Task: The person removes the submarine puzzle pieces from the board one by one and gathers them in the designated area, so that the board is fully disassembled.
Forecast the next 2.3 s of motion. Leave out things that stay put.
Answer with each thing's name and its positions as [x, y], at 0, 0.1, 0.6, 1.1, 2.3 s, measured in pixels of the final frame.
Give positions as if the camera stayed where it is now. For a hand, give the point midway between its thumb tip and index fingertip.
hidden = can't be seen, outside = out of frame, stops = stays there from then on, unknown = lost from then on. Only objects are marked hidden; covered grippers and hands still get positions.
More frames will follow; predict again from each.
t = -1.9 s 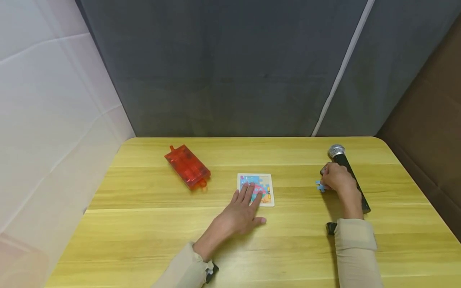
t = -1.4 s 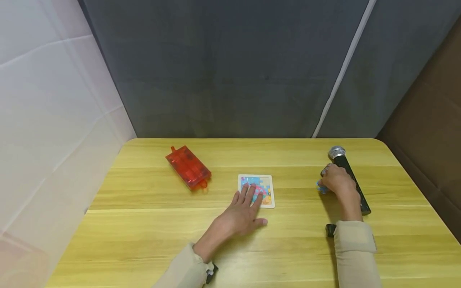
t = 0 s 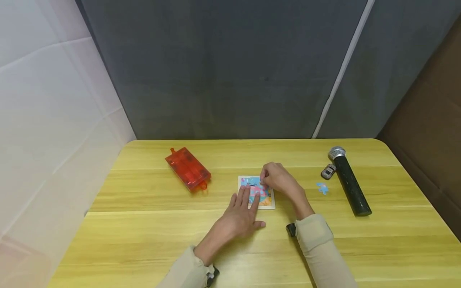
blue edge puzzle piece with dark mark: [254, 182] [255, 181] [260, 181] [296, 184] [302, 184]
right hand: [252, 181] [252, 181] [260, 178] [291, 181] [288, 176]

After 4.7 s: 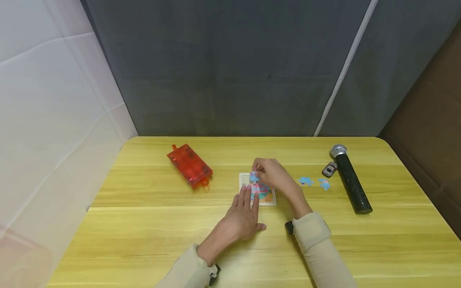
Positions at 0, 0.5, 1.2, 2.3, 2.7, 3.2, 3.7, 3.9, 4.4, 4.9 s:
blue corner puzzle piece with pink spot: [254, 177] [285, 178] [286, 179] hidden hidden hidden hidden hidden hidden [286, 179]
pink and blue submarine tail puzzle piece: [266, 190] [266, 190] [266, 190] [266, 190] [266, 190] [266, 189] [266, 189] [266, 189] [267, 186] [299, 194]
right hand: [245, 173] [275, 174] [276, 176] [259, 184] [259, 185] [260, 183] [260, 183] [259, 184] [260, 182] [292, 189]

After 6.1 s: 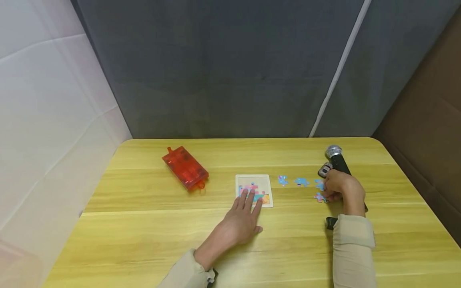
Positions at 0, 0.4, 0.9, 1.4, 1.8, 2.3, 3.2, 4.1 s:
pink submarine body puzzle piece: [254, 188] [254, 188] [254, 188] [254, 188] [254, 189] [253, 188] [256, 191] [299, 198]
right hand: [313, 192] [314, 194] [267, 173] [246, 188] [244, 187] [245, 186] [248, 183] [286, 192]

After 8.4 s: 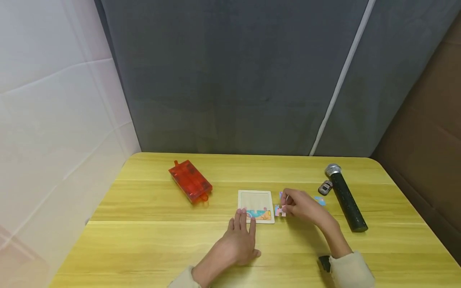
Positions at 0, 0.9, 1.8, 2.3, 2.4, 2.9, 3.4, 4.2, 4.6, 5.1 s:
orange corner puzzle piece: [266, 215] [266, 215] [266, 215] [265, 216] [265, 216] [266, 216] [265, 215] [305, 226] [323, 227] [328, 230]
right hand: [271, 206] [277, 206] [257, 212] [257, 214] [257, 213] [256, 213] [257, 211] [291, 217] [312, 219] [317, 220]

